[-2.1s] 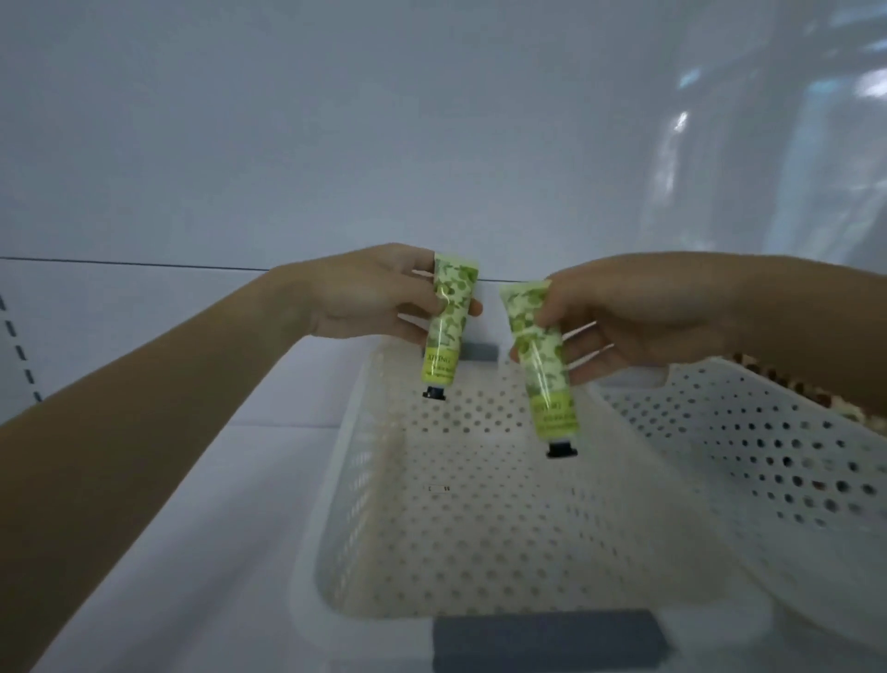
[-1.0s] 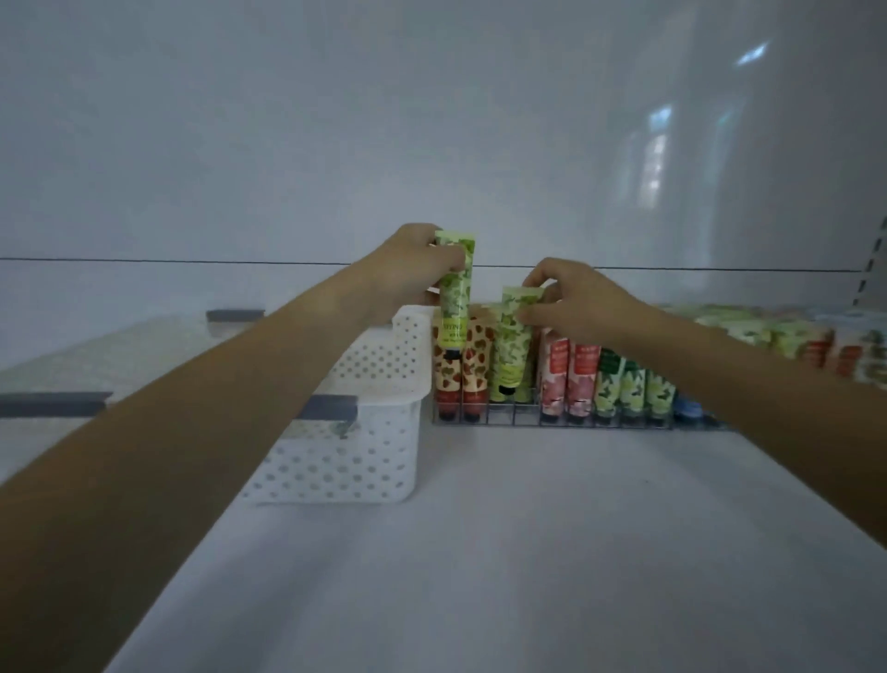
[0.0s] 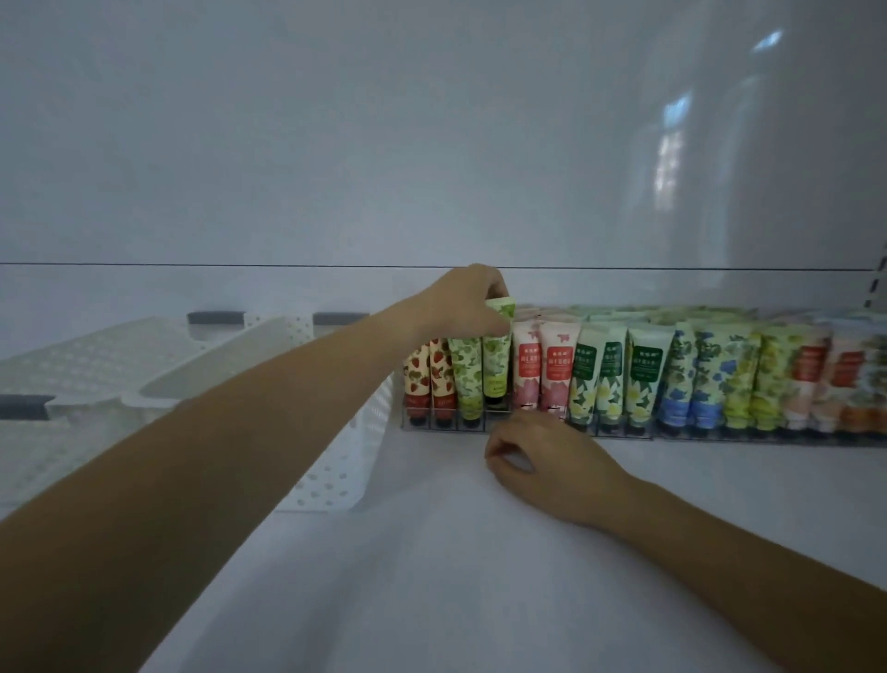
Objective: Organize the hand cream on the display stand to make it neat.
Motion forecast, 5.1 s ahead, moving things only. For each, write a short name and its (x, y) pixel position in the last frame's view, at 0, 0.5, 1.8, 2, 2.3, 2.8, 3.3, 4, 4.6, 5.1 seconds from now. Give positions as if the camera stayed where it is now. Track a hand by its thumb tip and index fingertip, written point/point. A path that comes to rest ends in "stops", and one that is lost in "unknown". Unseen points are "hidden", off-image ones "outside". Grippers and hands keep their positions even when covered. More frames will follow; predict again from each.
light green floral hand cream tube: (498, 352) (497, 372) stops
left hand: (508, 323)/(506, 303) (495, 295)/(489, 278) (430, 315)/(445, 308) (439, 318)/(447, 318) (438, 318)/(440, 321) (441, 317)/(446, 320) (412, 284)/(421, 288) (423, 312)/(431, 317) (420, 311)/(433, 315) (421, 308)/(447, 305)
right hand: (487, 450)/(483, 450) (490, 431)/(482, 434) (440, 321)/(440, 311) (465, 325)/(459, 321) (466, 322)/(457, 324) (493, 328)/(486, 325) (455, 266)/(449, 265) (454, 315)/(447, 316) (449, 313)/(445, 321) (457, 312)/(448, 304)

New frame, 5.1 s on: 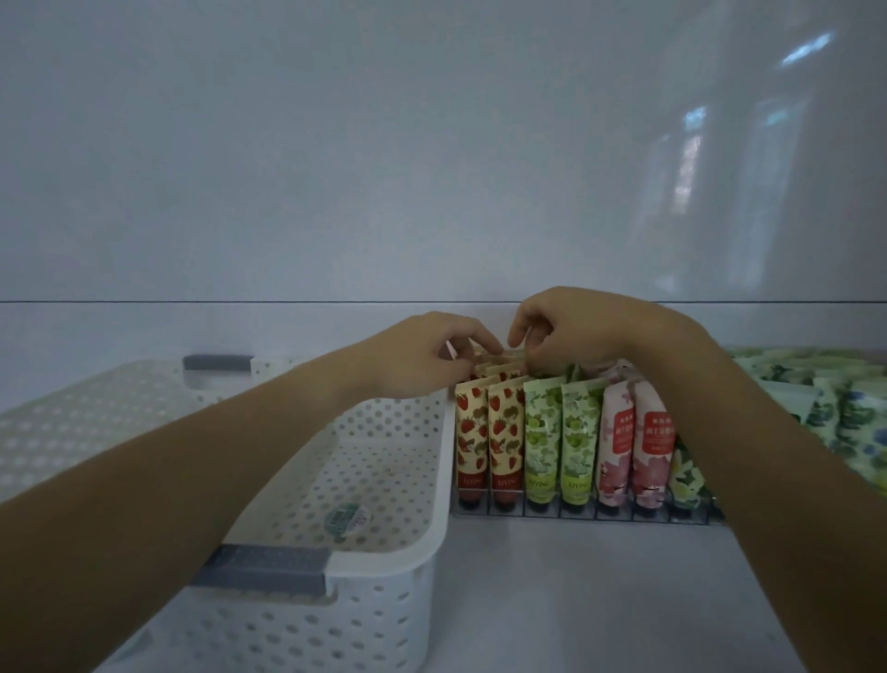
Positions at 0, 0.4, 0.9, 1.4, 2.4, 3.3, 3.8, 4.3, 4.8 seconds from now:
left hand: (473, 357)/(504, 352) (467, 359)/(508, 359) (476, 358)/(509, 354) (471, 358)/(512, 359) (453, 340)/(472, 350) (462, 344)/(479, 343) (463, 347)/(477, 347) (469, 345)/(477, 343) (471, 354)/(482, 356)
right hand: (518, 361)/(505, 351) (532, 351)/(522, 348) (564, 376)/(558, 373) (557, 377)/(558, 374) (495, 347)/(479, 349) (504, 341)/(484, 351) (505, 339)/(485, 351) (510, 345)/(501, 344) (499, 357)/(488, 360)

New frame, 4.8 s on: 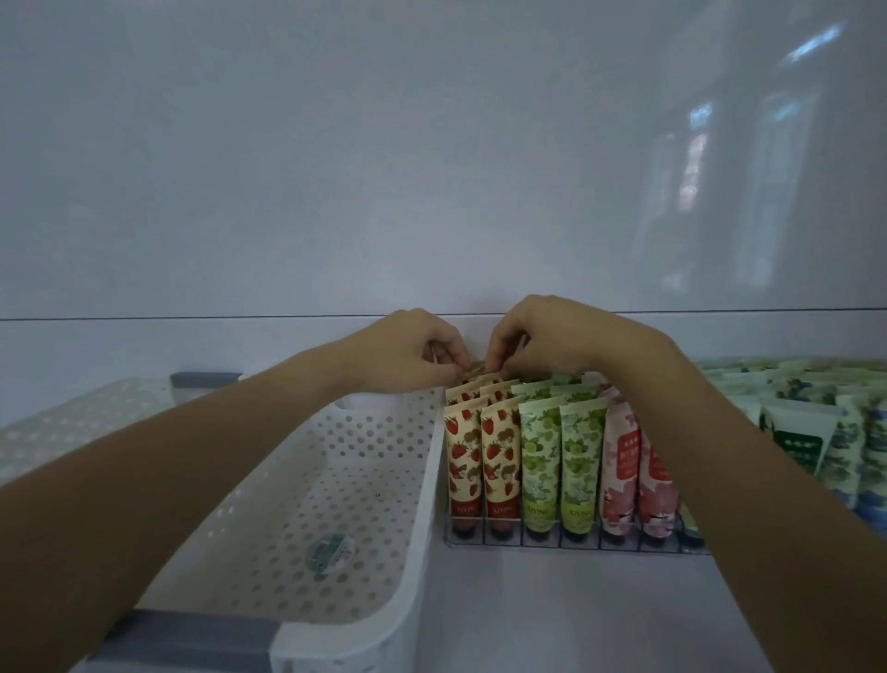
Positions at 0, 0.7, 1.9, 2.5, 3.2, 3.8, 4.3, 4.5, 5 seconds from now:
left hand: (464, 369)/(476, 371) (484, 357)/(505, 366) (480, 358)/(500, 365) (491, 354)/(518, 359) (500, 369)/(527, 373) (471, 359)/(501, 363) (459, 353)/(491, 359) (463, 347)/(482, 352) (472, 364)/(485, 367)
right hand: (494, 372)/(482, 376) (528, 357)/(518, 356) (552, 354)/(544, 353) (558, 372)/(550, 368) (556, 378)/(539, 376) (556, 346)/(529, 363) (543, 343)/(509, 359) (542, 342)/(510, 361) (535, 343)/(509, 360)

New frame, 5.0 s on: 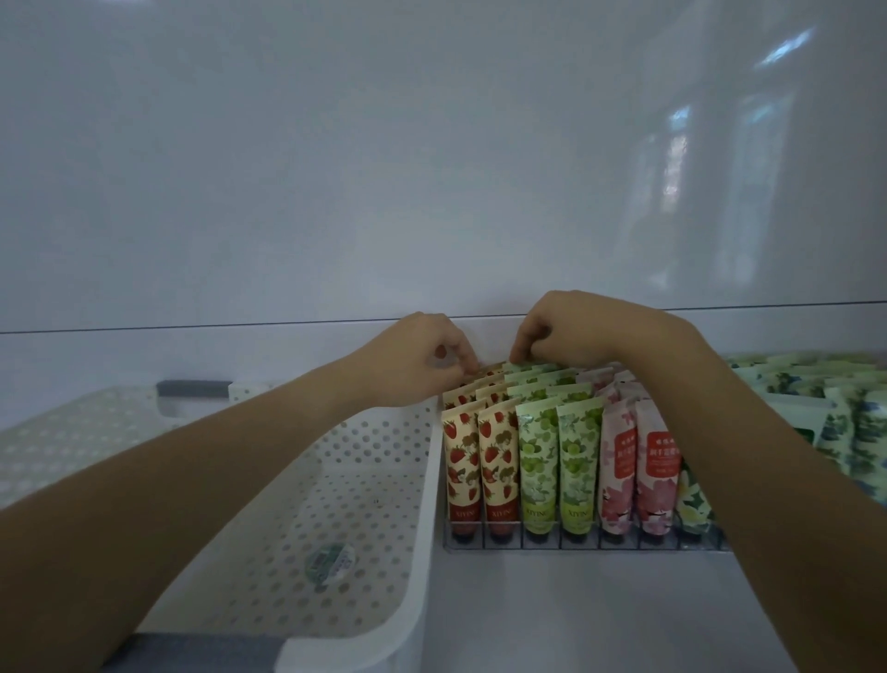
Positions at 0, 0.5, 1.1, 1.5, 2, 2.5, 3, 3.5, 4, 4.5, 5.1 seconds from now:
left hand: (467, 366)/(480, 369) (437, 343)/(462, 346) (456, 326)/(478, 333) (510, 323)/(533, 334) (526, 350)/(556, 358) (546, 328)/(566, 327) (568, 353)/(578, 356) (568, 353)/(581, 356) (581, 359)/(602, 363) (618, 378)/(615, 379) (595, 376)/(610, 379)
right hand: (529, 345)/(503, 362) (508, 345)/(478, 364) (521, 295)/(496, 304) (587, 318)/(563, 330) (598, 342)/(557, 358) (614, 343)/(588, 346) (618, 351)/(590, 361) (621, 349)/(599, 363) (626, 371)/(619, 374) (635, 390)/(640, 384) (640, 386)/(640, 387)

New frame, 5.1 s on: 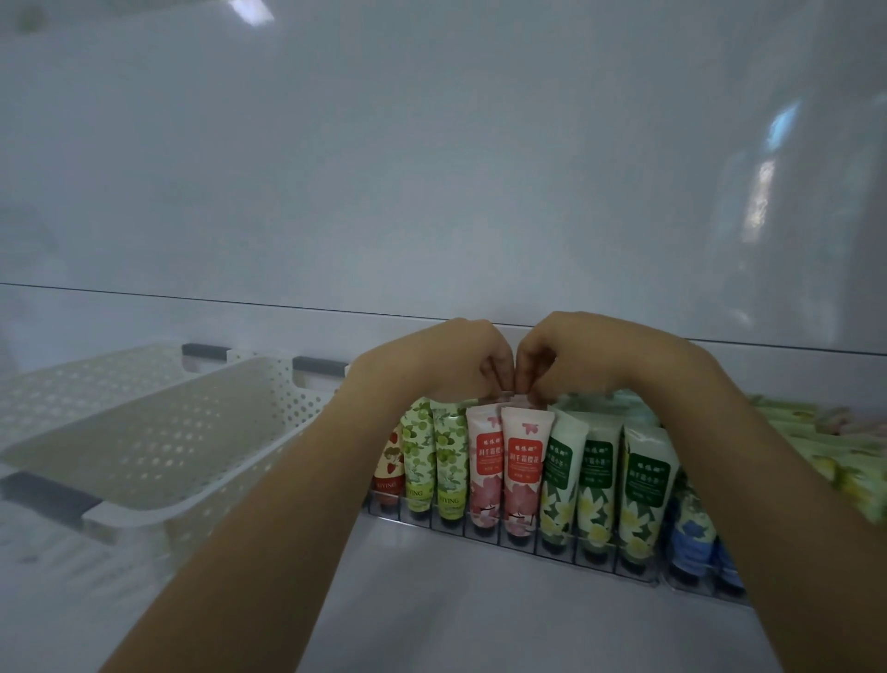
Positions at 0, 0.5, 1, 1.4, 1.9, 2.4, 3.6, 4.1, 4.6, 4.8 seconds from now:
left hand: (492, 383)/(513, 389) (494, 383)/(513, 386) (494, 403)/(499, 406) (496, 405)/(509, 406) (528, 401)/(530, 408) (530, 390)/(537, 402) (574, 402)/(560, 406) (611, 435)/(604, 421) (551, 383)/(554, 391) (556, 387)/(562, 395)
right hand: (528, 399)/(519, 398) (526, 396)/(524, 394) (518, 415)/(507, 410) (515, 413)/(510, 408) (557, 425)/(551, 409) (563, 396)/(563, 390) (606, 416)/(599, 410) (640, 441)/(636, 435) (595, 378)/(589, 381) (586, 404)/(580, 401)

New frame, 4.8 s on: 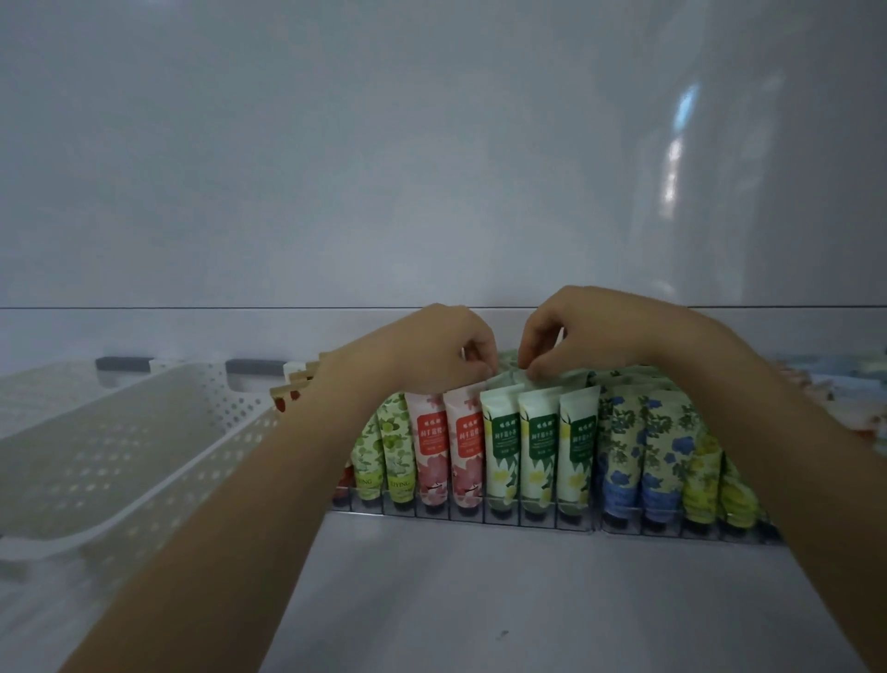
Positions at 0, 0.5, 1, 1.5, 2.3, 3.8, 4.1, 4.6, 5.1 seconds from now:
left hand: (492, 362)/(498, 369) (501, 356)/(509, 370) (495, 357)/(508, 371) (497, 359)/(519, 368) (464, 350)/(485, 359) (488, 348)/(505, 362) (488, 348)/(505, 361) (491, 339)/(514, 352) (486, 340)/(511, 350)
right hand: (519, 375)/(513, 373) (515, 380)/(512, 381) (524, 365)/(510, 372) (559, 381)/(553, 378) (491, 356)/(480, 349) (525, 355)/(517, 356) (520, 363)/(512, 361) (560, 367)/(549, 366) (557, 353)/(545, 356)

